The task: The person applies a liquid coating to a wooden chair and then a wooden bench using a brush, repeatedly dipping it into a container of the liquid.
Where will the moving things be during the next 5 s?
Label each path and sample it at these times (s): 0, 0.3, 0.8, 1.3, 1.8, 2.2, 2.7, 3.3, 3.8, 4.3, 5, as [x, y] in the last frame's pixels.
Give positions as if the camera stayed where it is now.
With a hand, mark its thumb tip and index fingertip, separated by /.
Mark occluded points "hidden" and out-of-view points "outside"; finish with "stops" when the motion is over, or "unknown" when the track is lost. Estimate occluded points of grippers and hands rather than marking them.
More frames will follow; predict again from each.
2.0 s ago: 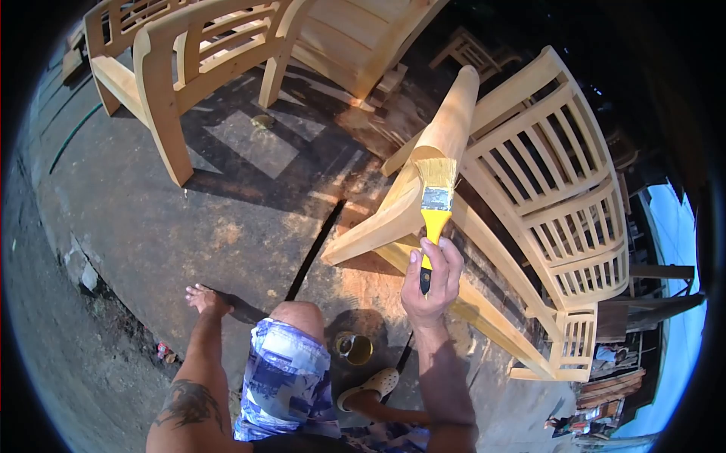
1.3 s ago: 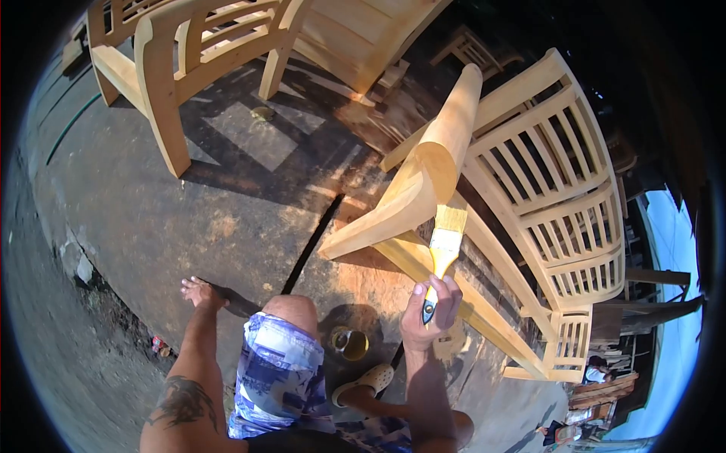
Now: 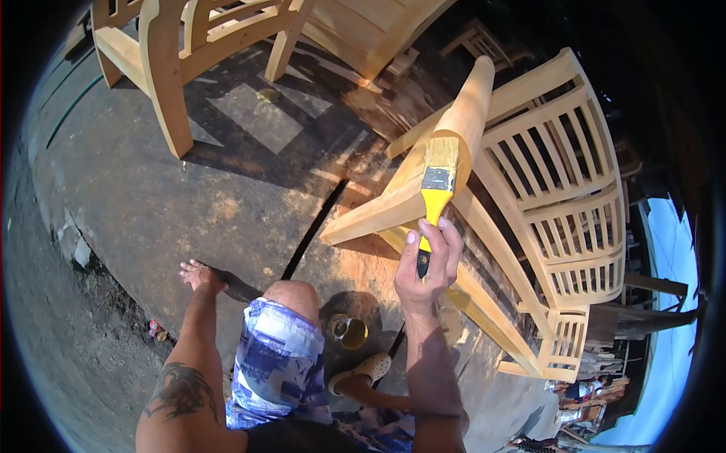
yellow paintbrush: [436, 198] [450, 228] [403, 255] [458, 214] [419, 239] [453, 219] [423, 222] [451, 221] [415, 246] [335, 254] [320, 248]
right hand: [419, 240]/[428, 227] [426, 263]/[440, 254] [405, 270]/[415, 257] [447, 250]/[460, 234] [423, 253]/[431, 243] [435, 254]/[456, 242] [428, 234]/[436, 226] [458, 242]/[468, 231] [410, 270]/[416, 260] [337, 267]/[338, 256] [318, 259]/[318, 248]

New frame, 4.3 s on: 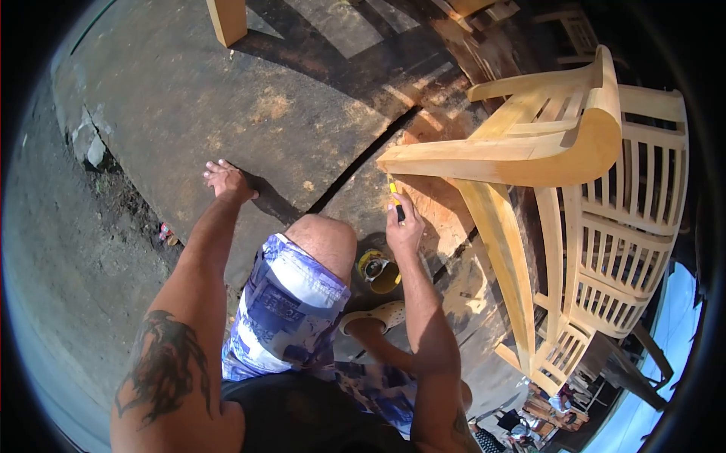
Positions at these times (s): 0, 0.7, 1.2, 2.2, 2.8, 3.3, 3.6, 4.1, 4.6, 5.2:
yellow paintbrush: [394, 190] [375, 176] [377, 172] [383, 197] [371, 195] [379, 170] [373, 187] [376, 186] [407, 184] [380, 184]
right hand: [392, 206]/[397, 193] [369, 189]/[373, 176] [372, 185]/[377, 173] [384, 219]/[384, 206] [368, 204]/[365, 206] [374, 176]/[373, 176] [368, 196]/[364, 198] [367, 194]/[362, 197] [402, 193]/[396, 195] [375, 191]/[369, 189]

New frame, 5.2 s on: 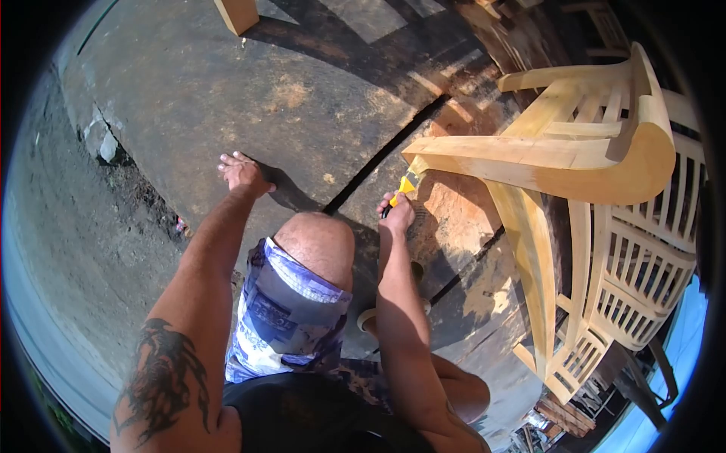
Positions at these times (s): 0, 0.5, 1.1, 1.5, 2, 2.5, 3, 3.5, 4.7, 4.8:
yellow paintbrush: [407, 185] [442, 190] [390, 180] [404, 172] [407, 175] [397, 181] [412, 181] [409, 183] [463, 182] [448, 178]
right hand: [402, 192]/[395, 190] [442, 201]/[433, 195] [389, 187]/[382, 186] [405, 179]/[398, 177] [408, 180]/[400, 179] [400, 189]/[390, 189] [407, 189]/[400, 191] [406, 190]/[399, 193] [457, 188]/[449, 183] [443, 184]/[436, 181]

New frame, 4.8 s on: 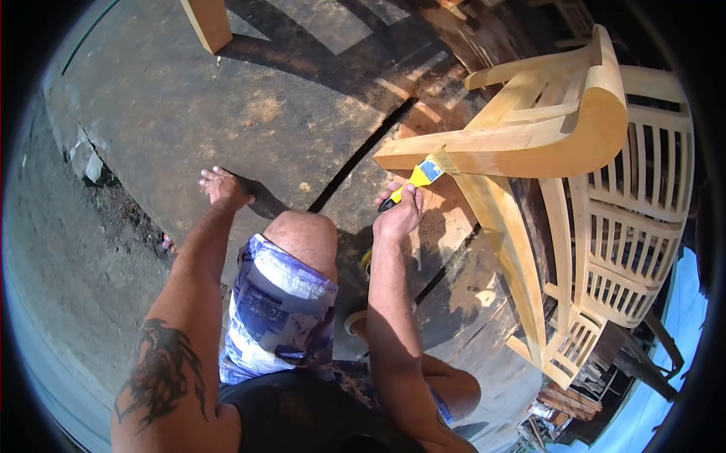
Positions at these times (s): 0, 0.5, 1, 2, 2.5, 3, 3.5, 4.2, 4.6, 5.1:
yellow paintbrush: [417, 179] [399, 178] [497, 183] [430, 185] [466, 182] [472, 182] [429, 185] [550, 230] [421, 202] [504, 205]
right hand: [413, 186]/[406, 183] [406, 181]/[399, 180] [519, 191]/[508, 186] [441, 189]/[429, 186] [459, 189]/[448, 182] [491, 188]/[480, 181] [426, 195]/[416, 191] [543, 258]/[529, 243] [423, 208]/[410, 205] [490, 219]/[481, 207]

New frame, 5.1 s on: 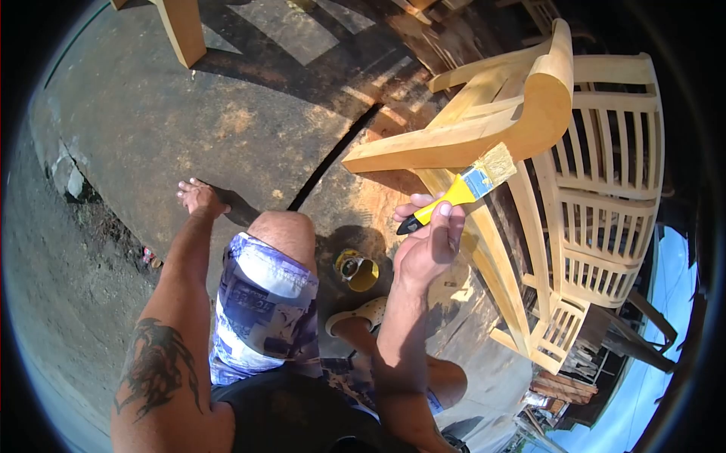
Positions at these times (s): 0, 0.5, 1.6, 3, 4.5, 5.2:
yellow paintbrush: [461, 190] [383, 181] [506, 313] [531, 319] [585, 152] [530, 151]
yellow can with handle: [357, 271] [357, 271] [357, 271] [361, 276] [389, 379] [398, 377]
left hand: [226, 209]/[191, 178] [227, 209]/[192, 178] [216, 212]/[198, 190] [356, 274]/[354, 270] [382, 420]/[370, 407] [392, 419]/[380, 405]
right hand: [449, 204]/[440, 194] [394, 184]/[383, 182] [499, 342]/[510, 322] [525, 335]/[526, 330] [583, 167]/[586, 147] [528, 166]/[531, 151]

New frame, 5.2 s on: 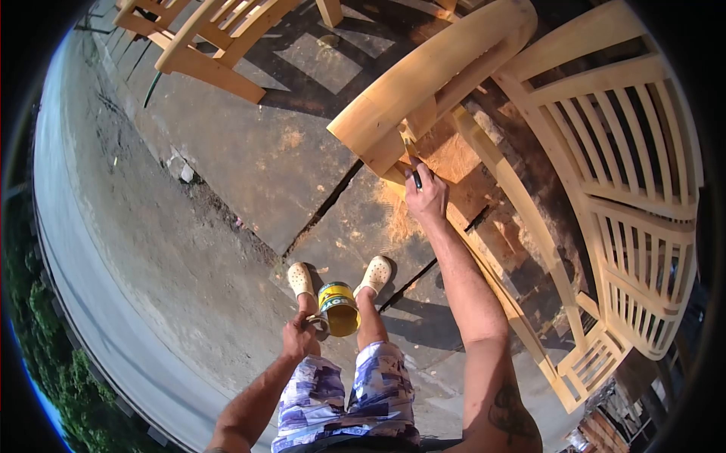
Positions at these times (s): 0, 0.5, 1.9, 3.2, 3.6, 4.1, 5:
yellow paintbrush: [413, 161] [412, 152] [446, 338] [412, 367] [371, 370] [465, 309] [420, 147]
yellow can with handle: [338, 309] [345, 310] [415, 351] outside outside outside [201, 304]
left hand: [313, 326]/[312, 316] [315, 327]/[314, 318] [350, 309]/[351, 300] [286, 304]/[296, 287] [274, 299]/[283, 283] [256, 293]/[263, 279] [291, 299]/[289, 284]
right hand: [410, 173]/[415, 161] [414, 168]/[417, 156] [462, 350]/[462, 336] [426, 394]/[438, 379] [394, 401]/[381, 394] [493, 353]/[492, 328] [439, 164]/[440, 150]

